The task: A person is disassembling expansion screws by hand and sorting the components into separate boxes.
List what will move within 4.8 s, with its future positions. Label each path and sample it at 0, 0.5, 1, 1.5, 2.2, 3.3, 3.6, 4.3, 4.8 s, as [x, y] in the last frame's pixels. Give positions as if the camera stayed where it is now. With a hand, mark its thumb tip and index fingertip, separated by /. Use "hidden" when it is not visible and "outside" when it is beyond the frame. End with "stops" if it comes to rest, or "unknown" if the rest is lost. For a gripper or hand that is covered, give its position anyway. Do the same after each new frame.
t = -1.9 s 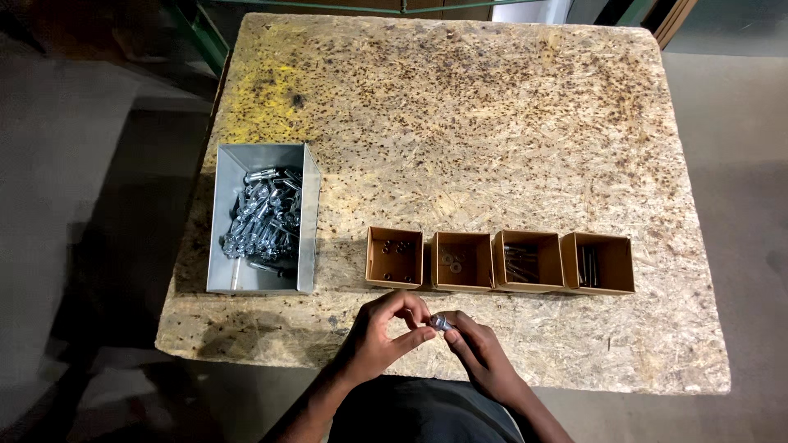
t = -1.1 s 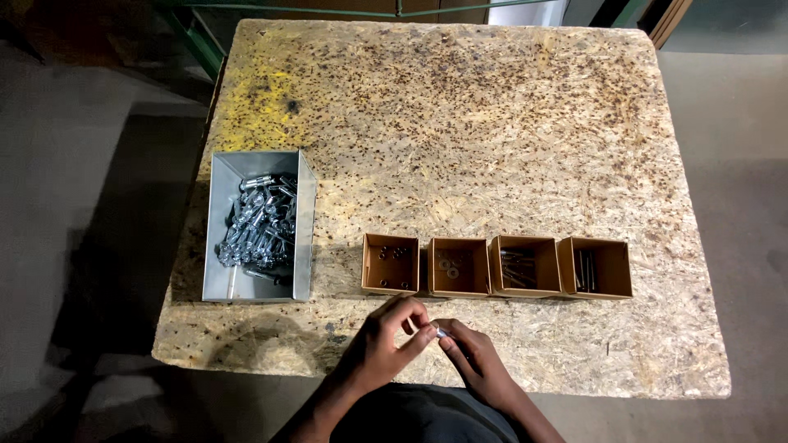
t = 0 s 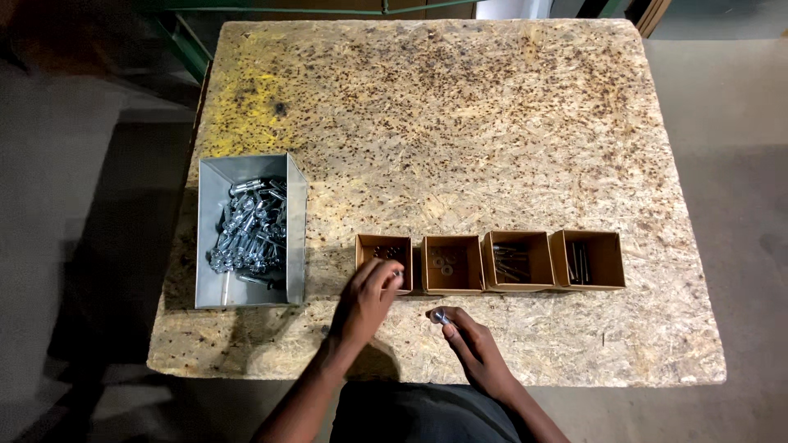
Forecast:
metal expansion screw bolt: [442, 319] [460, 318] [483, 320] [523, 328] [571, 290] hidden hidden hidden hidden
metal expansion screw bolt: hidden hidden hidden hidden hidden hidden [266, 231] [409, 328] [428, 336]
metal expansion sleeve: hidden hidden hidden [525, 276] [505, 260] hidden hidden hidden hidden
left hand: [401, 282]/[401, 270] [458, 325]/[469, 309] [482, 313]/[496, 302] [518, 271]/[523, 267] [455, 280]/[465, 276] [279, 238]/[278, 221] [272, 235]/[267, 227] [402, 330]/[404, 318] [424, 333]/[407, 337]
right hand: [445, 327]/[428, 316] [458, 323]/[442, 308] [488, 327]/[472, 323] [534, 329]/[509, 336] [566, 306]/[566, 292] [487, 300]/[480, 278] [442, 327]/[431, 311] [414, 340]/[412, 345] [427, 344]/[423, 342]

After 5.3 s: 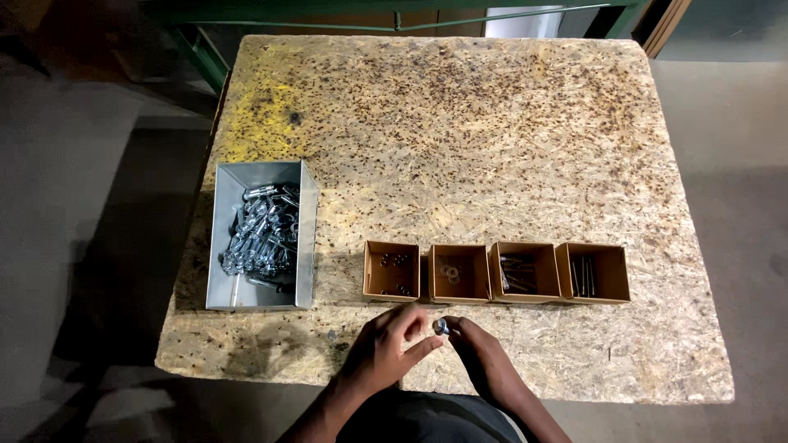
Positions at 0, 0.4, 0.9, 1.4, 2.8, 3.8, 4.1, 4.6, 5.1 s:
metal expansion screw bolt: [442, 327] [443, 328] [433, 317] [426, 308] [431, 295] [499, 317] [524, 329] [539, 322] [604, 272]
metal expansion sleeve: hidden hidden hidden hidden hidden hidden [525, 313] [509, 271] [512, 269]
left hand: [440, 340]/[426, 330] [437, 335]/[440, 314] [428, 322]/[428, 311] [421, 296]/[405, 306] [408, 276]/[400, 253] [495, 323]/[507, 309] [519, 312]/[523, 306] [509, 273]/[515, 255] [468, 280]/[474, 276]
right hand: [448, 338]/[438, 329] [448, 337]/[441, 326] [437, 327]/[426, 314] [426, 316]/[416, 303] [433, 304]/[422, 295] [507, 319]/[492, 320] [537, 324]/[511, 325] [545, 331]/[529, 326] [611, 288]/[623, 270]

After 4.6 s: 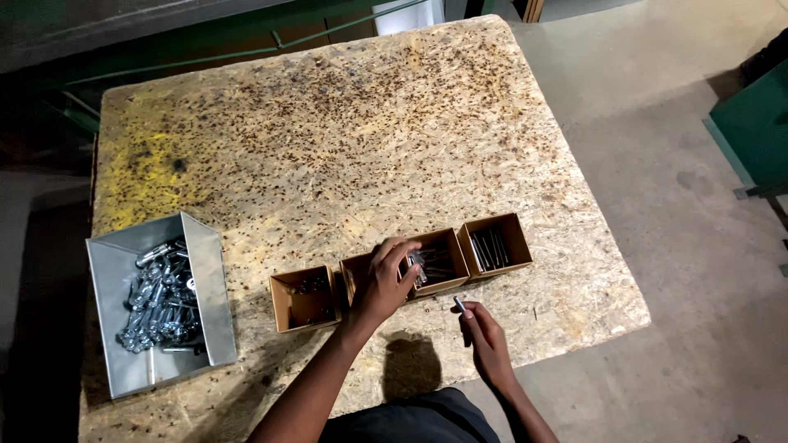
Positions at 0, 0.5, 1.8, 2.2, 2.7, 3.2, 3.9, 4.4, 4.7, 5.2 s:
metal expansion screw bolt: [461, 306] [506, 242] hidden hidden hidden hidden hidden hidden hidden hidden
metal expansion screw bolt: hidden hidden [193, 300] [190, 315] [322, 352] [338, 351] [351, 328] [344, 344] [338, 350] [344, 342]
left hand: [418, 268]/[420, 249] [377, 288]/[383, 282] [190, 303]/[183, 291] [178, 326]/[174, 313] [307, 354]/[314, 342] [329, 351]/[319, 356] [324, 352]/[336, 358] [326, 349]/[320, 341] [333, 355]/[328, 350] [342, 355]/[328, 343]
right hand: [467, 313]/[453, 312] [515, 255]/[520, 235] [372, 348]/[361, 330] [342, 358]/[335, 337] [329, 362]/[324, 360] [343, 362]/[342, 360] [368, 332]/[358, 312] [350, 351]/[343, 331] [341, 358]/[334, 355] [352, 350]/[345, 346]

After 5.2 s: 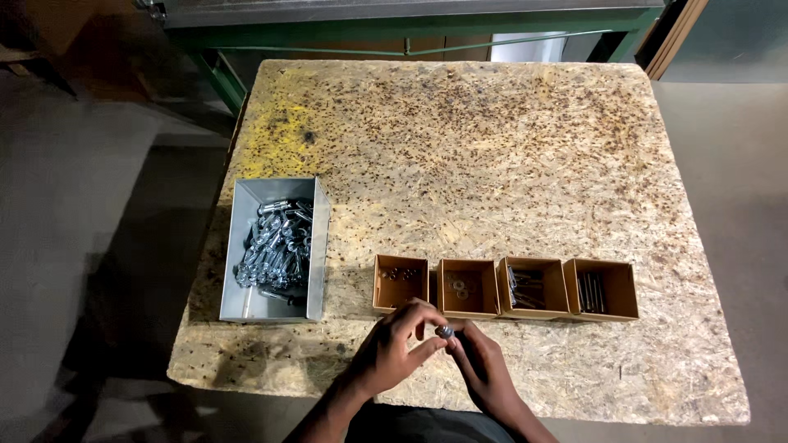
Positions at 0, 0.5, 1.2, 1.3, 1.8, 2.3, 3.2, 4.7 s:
metal expansion screw bolt: [446, 332] [446, 328] [445, 326] [445, 322] [443, 321] [444, 316] hidden [463, 323]
left hand: [447, 343]/[437, 328] [439, 335]/[446, 311] [442, 337]/[447, 309] [439, 331]/[445, 308] [438, 314]/[429, 319] [439, 306]/[436, 308] [452, 301]/[427, 323] [464, 336]/[475, 316]
right hand: [448, 342]/[440, 337] [446, 337]/[438, 334] [443, 334]/[434, 325] [443, 331]/[433, 325] [437, 330]/[430, 328] [440, 327]/[431, 323] [438, 331]/[432, 329] [461, 331]/[451, 330]

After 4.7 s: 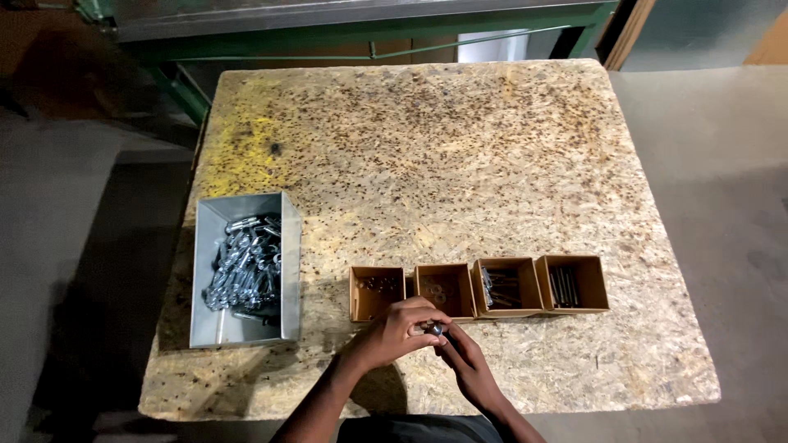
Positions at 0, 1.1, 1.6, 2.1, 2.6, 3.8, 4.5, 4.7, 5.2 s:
metal expansion screw bolt: [440, 330] [506, 345] [545, 328] [562, 273] hidden hidden hidden hidden hidden
metal expansion screw bolt: hidden hidden hidden hidden hidden [392, 352] [425, 350] [428, 346] [425, 354]
metal expansion sleeve: hidden [505, 298] [491, 290] hidden hidden hidden hidden hidden hidden
left hand: [440, 344]/[450, 323] [506, 298]/[502, 291] [478, 289]/[483, 283] [341, 299]/[344, 285] [256, 283]/[253, 269] [378, 351]/[385, 344] [420, 364]/[411, 352] [416, 357]/[416, 345] [425, 365]/[414, 355]
right hand: [439, 338]/[429, 338] [512, 340]/[488, 347] [544, 332]/[530, 329] [563, 285]/[561, 270] [550, 277]/[558, 264] [392, 361]/[388, 346] [424, 360]/[421, 358] [430, 356]/[438, 364] [429, 362]/[428, 364]

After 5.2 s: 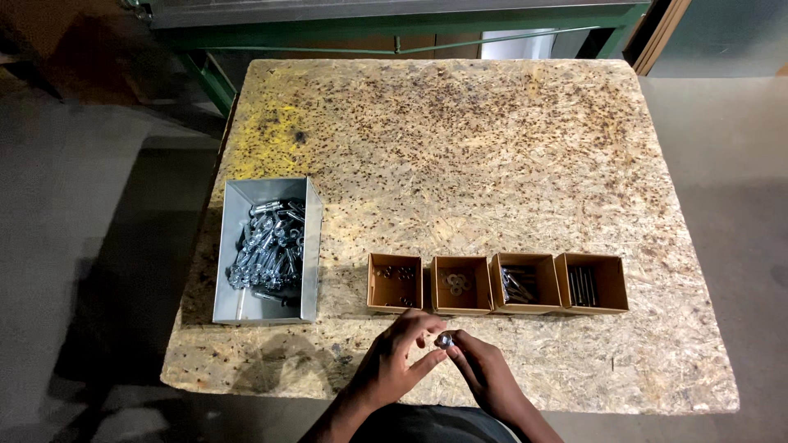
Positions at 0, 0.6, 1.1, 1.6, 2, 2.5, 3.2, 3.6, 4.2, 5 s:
metal expansion screw bolt: [445, 341] [446, 345] [448, 344] [448, 337] [448, 332] [453, 332] [466, 335] [487, 341] [524, 347] [546, 331]
left hand: [445, 350]/[435, 340] [440, 348]/[441, 338] [444, 347]/[452, 339] [438, 325]/[425, 343] [453, 334]/[449, 317] [433, 314]/[433, 311] [468, 348]/[476, 328] [472, 308]/[479, 282] [520, 347]/[518, 340] [486, 299]/[495, 293]
right hand: [447, 349]/[446, 352] [445, 352]/[443, 357] [449, 349]/[446, 354] [440, 350]/[444, 351] [449, 344]/[441, 337] [454, 339]/[444, 332] [469, 341]/[454, 335] [490, 345]/[471, 349] [526, 348]/[511, 352] [544, 342]/[540, 330]

